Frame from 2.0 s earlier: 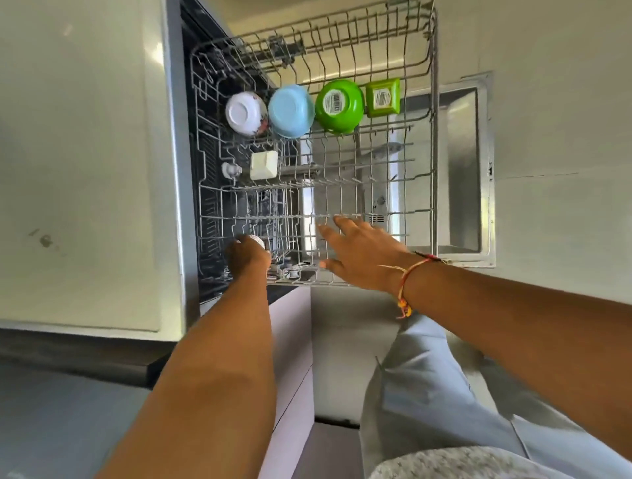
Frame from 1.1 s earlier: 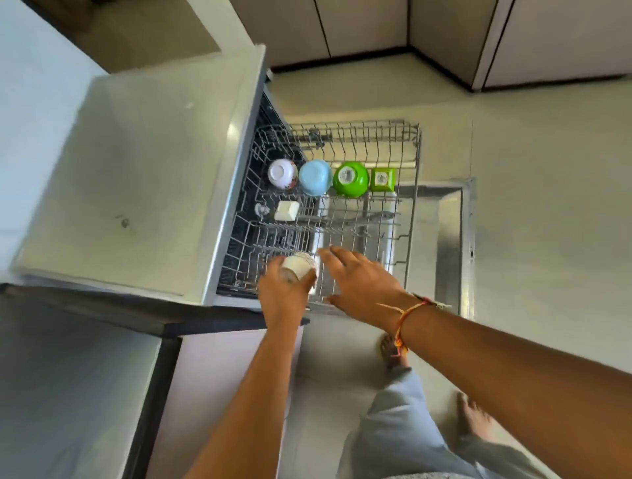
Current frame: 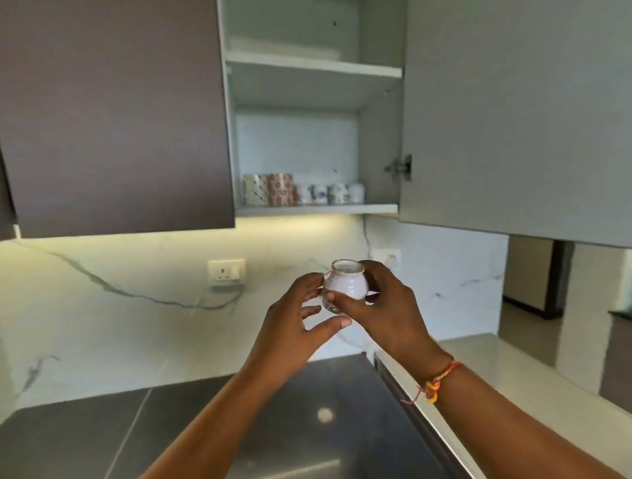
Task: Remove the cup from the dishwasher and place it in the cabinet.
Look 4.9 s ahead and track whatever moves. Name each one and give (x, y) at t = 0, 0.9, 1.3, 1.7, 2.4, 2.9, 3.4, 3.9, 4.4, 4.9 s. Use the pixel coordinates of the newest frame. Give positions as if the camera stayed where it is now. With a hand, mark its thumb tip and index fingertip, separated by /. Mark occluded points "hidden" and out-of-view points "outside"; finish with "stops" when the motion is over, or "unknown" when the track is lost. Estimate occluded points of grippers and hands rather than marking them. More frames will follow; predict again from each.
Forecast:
small white patterned cup: (346, 286) (354, 182) (356, 189) (356, 191) (361, 191) (361, 191) (361, 191) hidden hidden hidden
brown cabinet door with taped drawing: (518, 114) (518, 114) (518, 114) (518, 114) (518, 114) (518, 114) (553, 73) (422, 119) (340, 103) (323, 101)
left hand: (349, 322)/(328, 279) (323, 198)/(311, 181) (328, 203)/(314, 189) (329, 201)/(313, 190) (337, 212)/(325, 189) (421, 233)/(413, 196) (497, 235)/(486, 178) (433, 268)/(421, 195) (269, 250)/(253, 190) (255, 235)/(236, 197)
right hand: (330, 296)/(347, 267) (344, 185)/(362, 179) (347, 189)/(364, 187) (349, 191)/(363, 192) (402, 186)/(424, 161) (555, 211)/(599, 156) (631, 172)/outside (425, 206)/(420, 157) (267, 234)/(268, 189) (240, 228)/(242, 188)

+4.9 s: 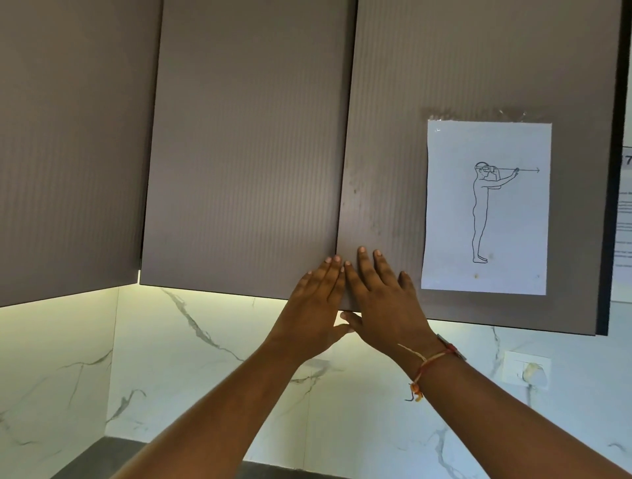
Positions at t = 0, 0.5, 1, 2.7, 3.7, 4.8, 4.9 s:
brown cabinet door with taped drawing: (479, 163) (440, 174) stops
plain brown ribbed cabinet door: (247, 148) (247, 148) (246, 155) (574, 115) (472, 179) hidden hidden
left hand: (357, 321)/(341, 269) (261, 291)/(234, 302) (211, 287)/(229, 287) (500, 407)/(458, 314) (479, 376)/(456, 310) unknown
right hand: (340, 309)/(349, 260) (334, 310)/(346, 257) (333, 313)/(344, 260) (577, 451)/(577, 346) (519, 403)/(525, 334) unknown

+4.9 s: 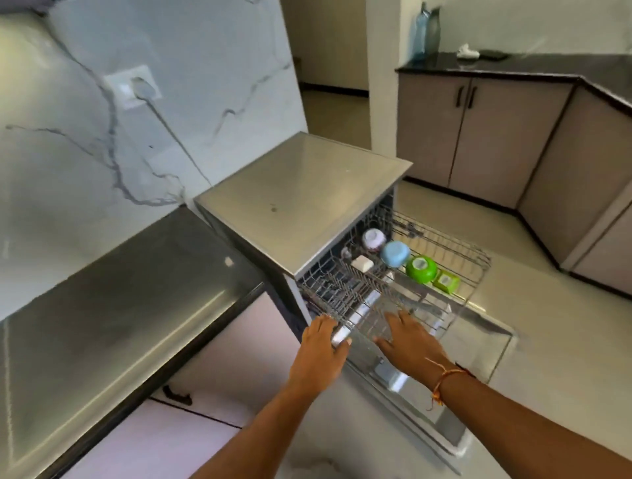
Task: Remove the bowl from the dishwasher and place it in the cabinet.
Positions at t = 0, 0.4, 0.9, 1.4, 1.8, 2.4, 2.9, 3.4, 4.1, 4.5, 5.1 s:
light blue round bowl: (396, 254) (396, 254) (396, 254) (401, 251) (399, 244) (374, 245) (139, 281) outside outside outside outside
green round bowl: (422, 269) (422, 269) (422, 269) (419, 265) (418, 262) (432, 241) (232, 248) outside outside outside outside
left hand: (350, 339)/(340, 324) (380, 307)/(366, 291) (397, 266)/(386, 246) (400, 265)/(401, 241) (396, 258)/(399, 234) (391, 260)/(357, 232) (182, 288)/(81, 268) unknown
right hand: (374, 335)/(387, 310) (406, 310)/(420, 295) (416, 277)/(430, 263) (418, 277)/(417, 254) (413, 276)/(415, 253) (428, 240)/(440, 227) (239, 236)/(225, 239) outside outside outside outside

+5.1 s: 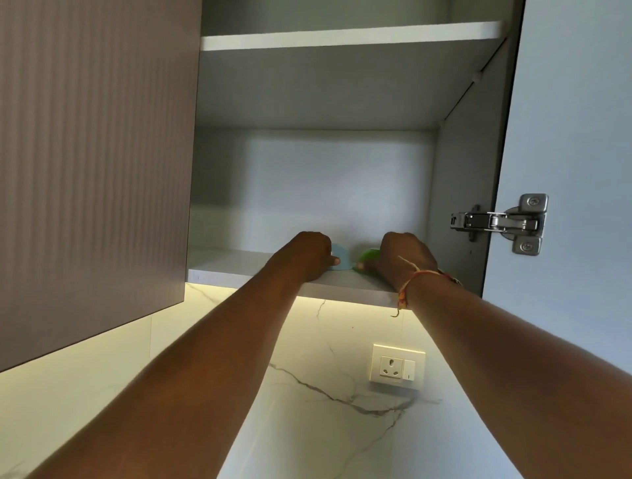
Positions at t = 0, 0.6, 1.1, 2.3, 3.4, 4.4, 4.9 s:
right hand: (361, 263)/(385, 256) (379, 264)/(369, 263) (365, 239)/(375, 248) unknown

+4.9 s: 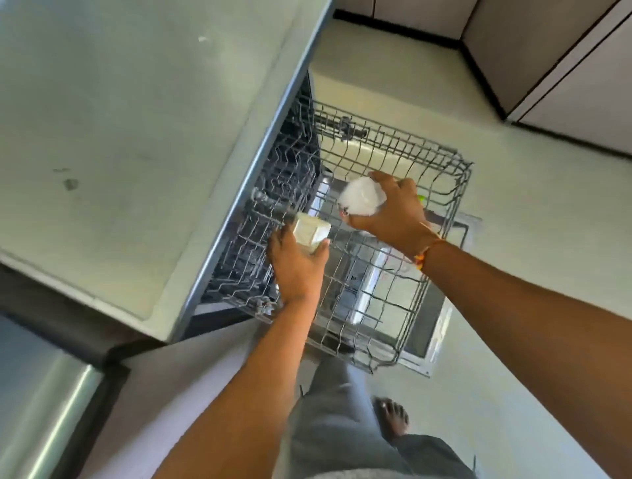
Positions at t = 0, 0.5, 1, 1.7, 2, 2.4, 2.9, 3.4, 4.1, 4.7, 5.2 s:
white floral bowl: (361, 198) outside hidden hidden hidden hidden hidden hidden hidden hidden hidden
small cream square bowl: (310, 232) outside hidden hidden hidden hidden hidden hidden hidden hidden hidden
left hand: (327, 241)/(295, 225) outside unknown
right hand: (346, 221)/(372, 174) outside/(249, 452) unknown

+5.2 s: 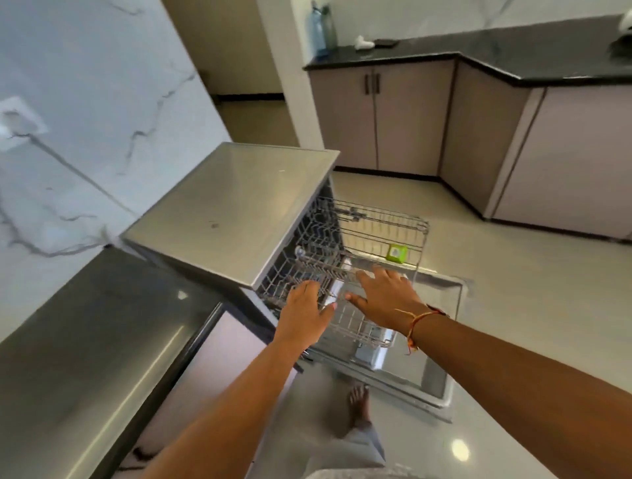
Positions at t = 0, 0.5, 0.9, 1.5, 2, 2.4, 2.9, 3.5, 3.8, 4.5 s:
small green square bowl: (397, 254) (397, 254) (397, 254) (395, 250) (360, 231) (260, 234) outside hidden hidden hidden
left hand: (333, 303)/(319, 286) (382, 260)/(372, 251) (399, 254)/(383, 245) (403, 253)/(386, 246) (371, 237)/(356, 225) (279, 246)/(240, 220) outside unknown
right hand: (345, 294)/(358, 273) (385, 261)/(398, 251) (391, 259)/(400, 245) (404, 263)/(409, 248) (370, 237)/(375, 218) (277, 218)/(275, 188) outside unknown

